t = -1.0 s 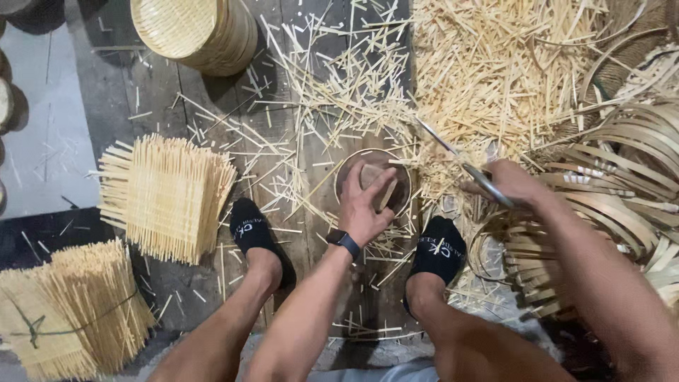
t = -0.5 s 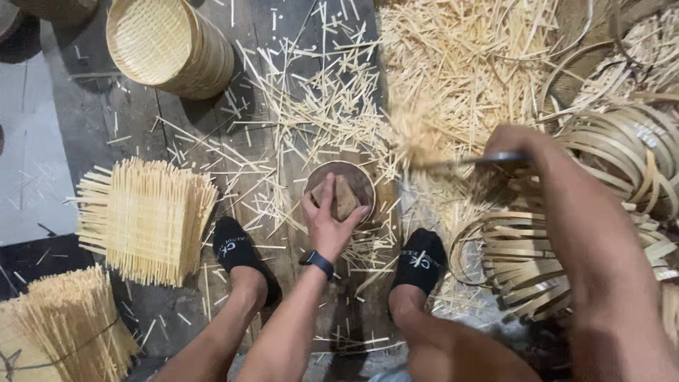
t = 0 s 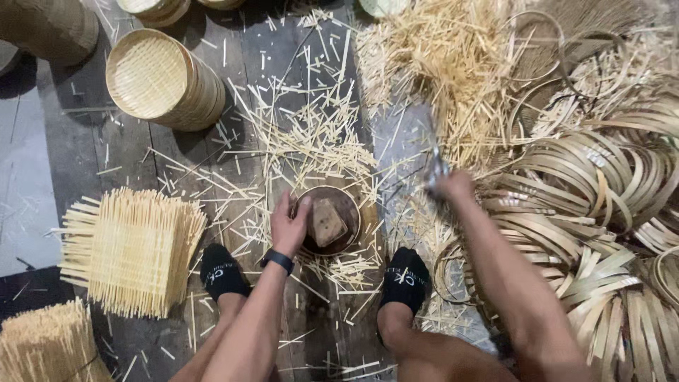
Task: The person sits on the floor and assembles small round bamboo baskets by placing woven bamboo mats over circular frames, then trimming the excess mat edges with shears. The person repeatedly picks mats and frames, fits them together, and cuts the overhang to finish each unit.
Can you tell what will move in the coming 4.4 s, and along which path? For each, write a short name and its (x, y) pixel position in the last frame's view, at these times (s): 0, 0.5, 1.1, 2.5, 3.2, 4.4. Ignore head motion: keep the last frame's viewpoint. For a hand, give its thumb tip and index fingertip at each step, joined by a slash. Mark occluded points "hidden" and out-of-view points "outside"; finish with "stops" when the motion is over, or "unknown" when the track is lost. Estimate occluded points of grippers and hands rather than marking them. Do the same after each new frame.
round wooden mold with block handle: (327, 221) (346, 226) (349, 218) (345, 217) (363, 213) (409, 224)
small round bamboo basket: (327, 222) (347, 225) (351, 219) (347, 222) (353, 203) (207, 95)
left hand: (309, 199)/(288, 185) (340, 190)/(338, 189) (318, 183)/(316, 183) (335, 237)/(332, 231) (335, 198)/(335, 195) (212, 148)/(217, 141)
right hand: (434, 183)/(442, 184) (372, 209)/(374, 207) (381, 209)/(389, 212) (380, 226)/(380, 233) (363, 223)/(379, 208) (420, 231)/(417, 224)

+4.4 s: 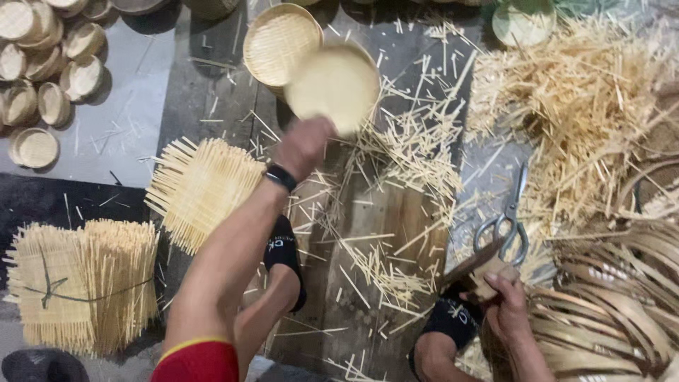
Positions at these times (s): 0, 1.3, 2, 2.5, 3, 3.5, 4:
round wooden mold with block handle: (480, 266) (423, 247) (394, 222) (394, 222) hidden hidden hidden
small round bamboo basket: (332, 89) (280, 39) stops
square woven bamboo mat: (204, 193) (204, 193) (196, 195) (206, 185) (389, 226) (403, 224) (417, 229)
square woven bamboo mat: hidden hidden hidden (206, 190) (257, 178) stops
left hand: (320, 138)/(327, 133) (369, 177)/(361, 172) (242, 194)/(219, 181) (226, 189)/(228, 196) (395, 271)/(402, 260) (362, 220)/(347, 206) (352, 205)/(328, 189)
right hand: (491, 277)/(489, 269) (450, 263)/(433, 240) (437, 249)/(430, 252) (445, 245)/(435, 248) (433, 237)/(434, 229) (441, 244)/(445, 236) (672, 349)/outside

